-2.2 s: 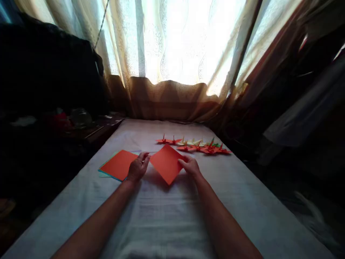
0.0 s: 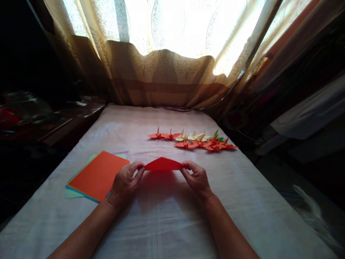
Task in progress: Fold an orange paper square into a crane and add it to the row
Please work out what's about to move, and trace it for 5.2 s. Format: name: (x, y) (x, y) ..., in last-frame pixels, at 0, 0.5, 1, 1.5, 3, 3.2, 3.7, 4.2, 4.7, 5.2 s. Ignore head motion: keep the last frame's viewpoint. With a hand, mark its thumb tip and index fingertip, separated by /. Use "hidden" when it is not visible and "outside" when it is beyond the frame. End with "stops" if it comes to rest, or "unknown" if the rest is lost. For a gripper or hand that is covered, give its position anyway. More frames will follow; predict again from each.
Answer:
orange paper square: (163, 165) (162, 173) (162, 173) (161, 168) stops
left hand: (143, 168)/(143, 167) (151, 179)/(155, 170) (157, 200)/(161, 180) (152, 186)/(157, 178) (168, 202)/(169, 179) stops
right hand: (181, 166)/(180, 168) (176, 165)/(175, 168) (183, 177)/(173, 169) (176, 177)/(172, 178) (174, 168)/(174, 171) (174, 168)/(174, 171) (177, 165)/(174, 167) (180, 176)/(174, 173) (173, 183)/(169, 179) (174, 183)/(171, 180)

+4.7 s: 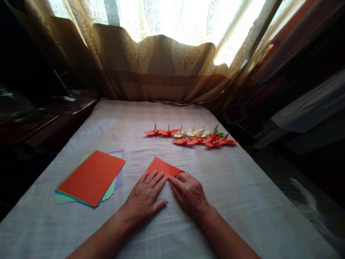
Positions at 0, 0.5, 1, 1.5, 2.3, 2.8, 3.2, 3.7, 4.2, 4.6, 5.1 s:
orange paper square: (159, 170) (160, 169) (160, 170) (159, 169) (157, 170) (157, 171) (156, 173) (156, 173) (159, 171) (159, 173) (161, 180)
left hand: (166, 201)/(167, 179) (166, 201)/(167, 179) (166, 201)/(167, 179) (166, 200)/(167, 178) (176, 201)/(172, 177) (155, 209)/(157, 184) (139, 216)/(143, 188) (135, 205)/(134, 191) (147, 183)/(148, 180) (154, 186)/(150, 187) (150, 189)/(153, 182)
right hand: (172, 182)/(168, 178) (173, 183)/(169, 179) (184, 180)/(180, 177) (183, 174)/(180, 174) (175, 172)/(174, 175) (175, 172)/(174, 175) (175, 173)/(174, 175) (175, 172)/(174, 174) (177, 178)/(175, 177) (162, 181)/(158, 179) (166, 189)/(161, 187)

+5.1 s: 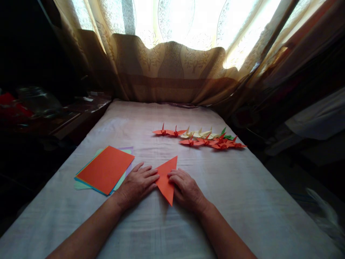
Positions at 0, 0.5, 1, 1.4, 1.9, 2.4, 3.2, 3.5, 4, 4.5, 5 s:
orange paper square: (167, 178) (170, 172) (170, 170) (169, 170) (169, 172) (168, 173) (167, 172) (168, 172) stops
left hand: (156, 185)/(159, 179) (158, 181)/(157, 181) (164, 185)/(169, 173) (173, 203)/(175, 183) (175, 206)/(176, 186) (176, 207)/(176, 187) (172, 204)/(176, 186) (172, 203)/(176, 186) (171, 203)/(176, 187) (173, 204)/(174, 181) (176, 203)/(174, 181)
right hand: (171, 186)/(166, 184) (179, 179)/(175, 181) (177, 171)/(176, 174) (177, 171)/(176, 174) (177, 172)/(177, 175) (177, 172)/(178, 176) (177, 171)/(177, 175) (177, 171)/(176, 167) (176, 171)/(172, 166) (175, 166)/(173, 160) (179, 175)/(179, 171)

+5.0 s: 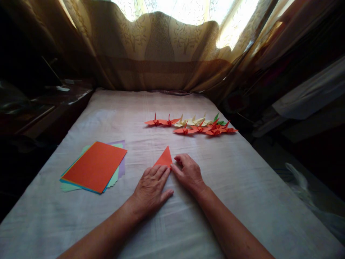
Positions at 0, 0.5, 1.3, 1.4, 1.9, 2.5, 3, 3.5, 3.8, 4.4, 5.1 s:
orange paper square: (164, 160) (165, 161) (162, 162) (163, 161) (163, 163) (164, 159) (163, 162) (165, 162) (164, 162) (177, 146) (164, 158)
left hand: (173, 190)/(170, 170) (164, 192)/(164, 173) (155, 188)/(155, 175) (156, 189)/(155, 175) (152, 191)/(151, 177) (165, 181)/(164, 168) (164, 185)/(165, 169) (161, 180)/(163, 168) (159, 179)/(162, 165) (153, 169)/(153, 153) (155, 174)/(159, 168)
right hand: (174, 164)/(174, 160) (174, 166)/(174, 167) (168, 171)/(162, 165) (159, 181)/(153, 171) (172, 182)/(167, 171) (165, 176)/(160, 163) (165, 163)/(162, 150) (172, 157)/(168, 152) (170, 162)/(168, 156) (176, 157)/(172, 157) (176, 159)/(173, 157)

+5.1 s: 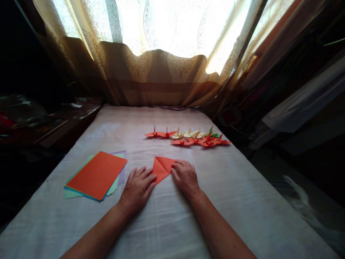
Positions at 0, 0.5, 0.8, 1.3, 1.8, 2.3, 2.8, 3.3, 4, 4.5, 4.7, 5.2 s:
orange paper square: (162, 168) (158, 167) (157, 167) (155, 162) (151, 163) (157, 170) (157, 174) stops
left hand: (152, 184)/(157, 177) (147, 178)/(148, 168) (149, 179)/(148, 168) (146, 175)/(146, 163) (146, 175)/(137, 155) (149, 186)/(154, 174) (142, 191)/(151, 188) (144, 179)/(149, 165) (164, 201)/(164, 177) (145, 169)/(147, 164) (145, 169)/(145, 168) (144, 167)/(144, 169)
right hand: (173, 169)/(171, 168) (170, 166)/(169, 161) (170, 167)/(168, 162) (169, 165)/(167, 155) (162, 166)/(160, 169) (167, 178)/(163, 179) (176, 180)/(173, 183) (166, 167)/(165, 168) (169, 167)/(167, 158) (169, 168)/(167, 165) (168, 166)/(167, 166) (169, 162)/(167, 163)

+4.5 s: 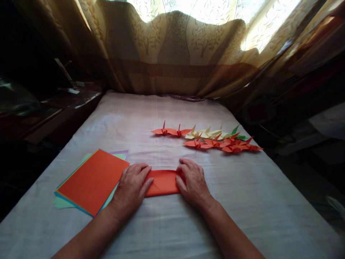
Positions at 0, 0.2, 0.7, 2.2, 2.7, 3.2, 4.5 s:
left hand: (151, 178)/(152, 169) (150, 177)/(150, 175) (149, 175)/(149, 175) (157, 177)/(151, 177) (160, 183)/(153, 175) (159, 183)/(156, 179) (180, 205)/(176, 180)
right hand: (180, 177)/(177, 172) (179, 175)/(178, 175) (181, 171)/(178, 171) (179, 170)/(180, 173) (172, 175)/(171, 177) (167, 188)/(170, 192) (185, 188)/(186, 192)

